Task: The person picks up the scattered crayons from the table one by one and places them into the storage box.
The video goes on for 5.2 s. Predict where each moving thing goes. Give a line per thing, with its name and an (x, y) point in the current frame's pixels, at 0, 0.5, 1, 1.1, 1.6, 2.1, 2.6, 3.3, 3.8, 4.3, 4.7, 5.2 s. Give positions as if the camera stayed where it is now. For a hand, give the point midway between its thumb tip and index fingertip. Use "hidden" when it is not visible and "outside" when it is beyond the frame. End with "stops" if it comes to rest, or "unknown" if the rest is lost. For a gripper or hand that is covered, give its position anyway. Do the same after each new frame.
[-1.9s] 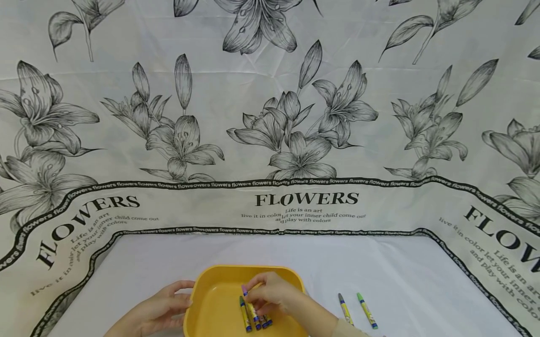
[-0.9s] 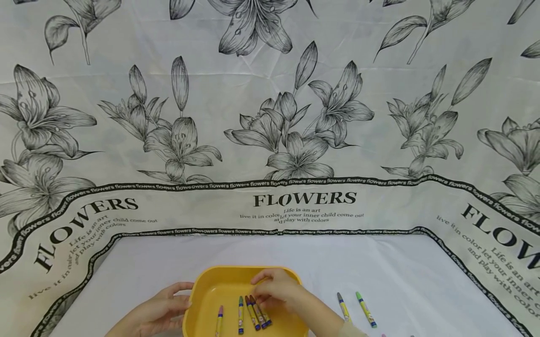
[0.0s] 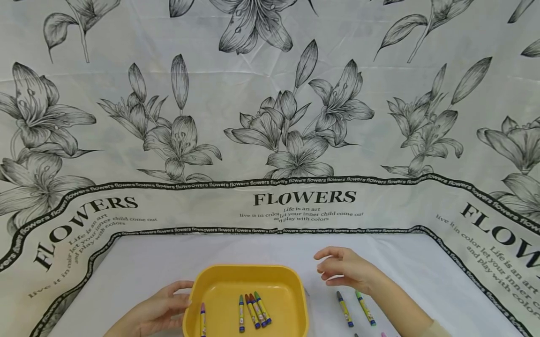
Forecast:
light green crayon: (365, 308) (365, 308) (365, 308) (365, 308) (366, 308) (363, 306) (348, 288) (319, 270) (292, 267) (267, 284) (252, 303) (247, 312)
right hand: (323, 261) (346, 269) (362, 285) (364, 286) (369, 299) (365, 299) (352, 281) (323, 263) (296, 260) (270, 277) (258, 294) (260, 292)

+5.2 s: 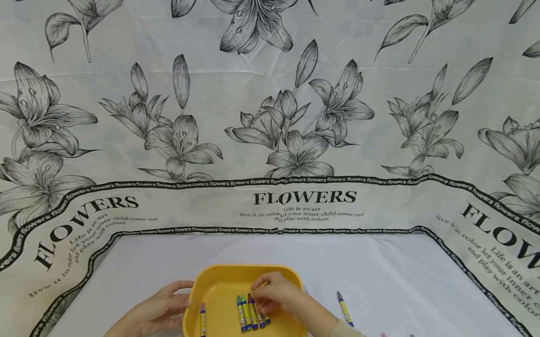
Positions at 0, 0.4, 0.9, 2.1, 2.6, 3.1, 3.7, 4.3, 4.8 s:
gray crayon: (345, 309) (345, 309) (345, 309) (345, 309) (345, 309) (345, 309) (337, 303) (319, 288) (298, 284)
right hand: (260, 292) (276, 271) (308, 257) (346, 289) (349, 297) (347, 302) (340, 295) (321, 280) (302, 276)

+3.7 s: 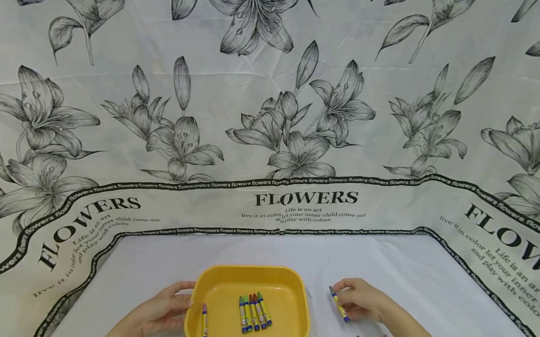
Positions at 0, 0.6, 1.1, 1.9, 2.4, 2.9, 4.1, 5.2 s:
gray crayon: (339, 304) (320, 289) (299, 285) (271, 293) (269, 306) stops
right hand: (342, 296) (323, 281) (303, 277) (273, 284) (272, 295) (295, 276) (385, 293) unknown

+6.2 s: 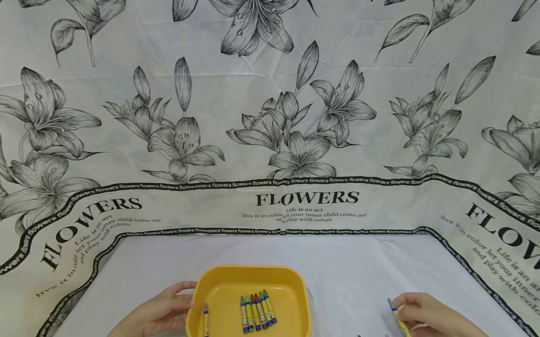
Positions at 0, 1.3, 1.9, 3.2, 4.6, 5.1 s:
blue-gray crayon: (399, 317) (307, 277) (276, 290) (273, 305) stops
right hand: (403, 311) (311, 268) (279, 282) (303, 275) (394, 324) unknown

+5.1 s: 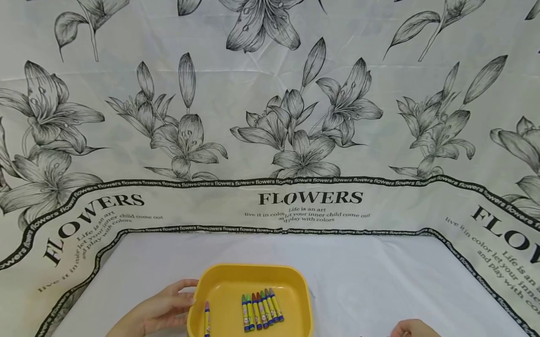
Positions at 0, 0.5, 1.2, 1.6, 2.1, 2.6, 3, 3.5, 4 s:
pink crayon: hidden hidden (328, 297) (295, 294) (267, 303) (259, 313) stops

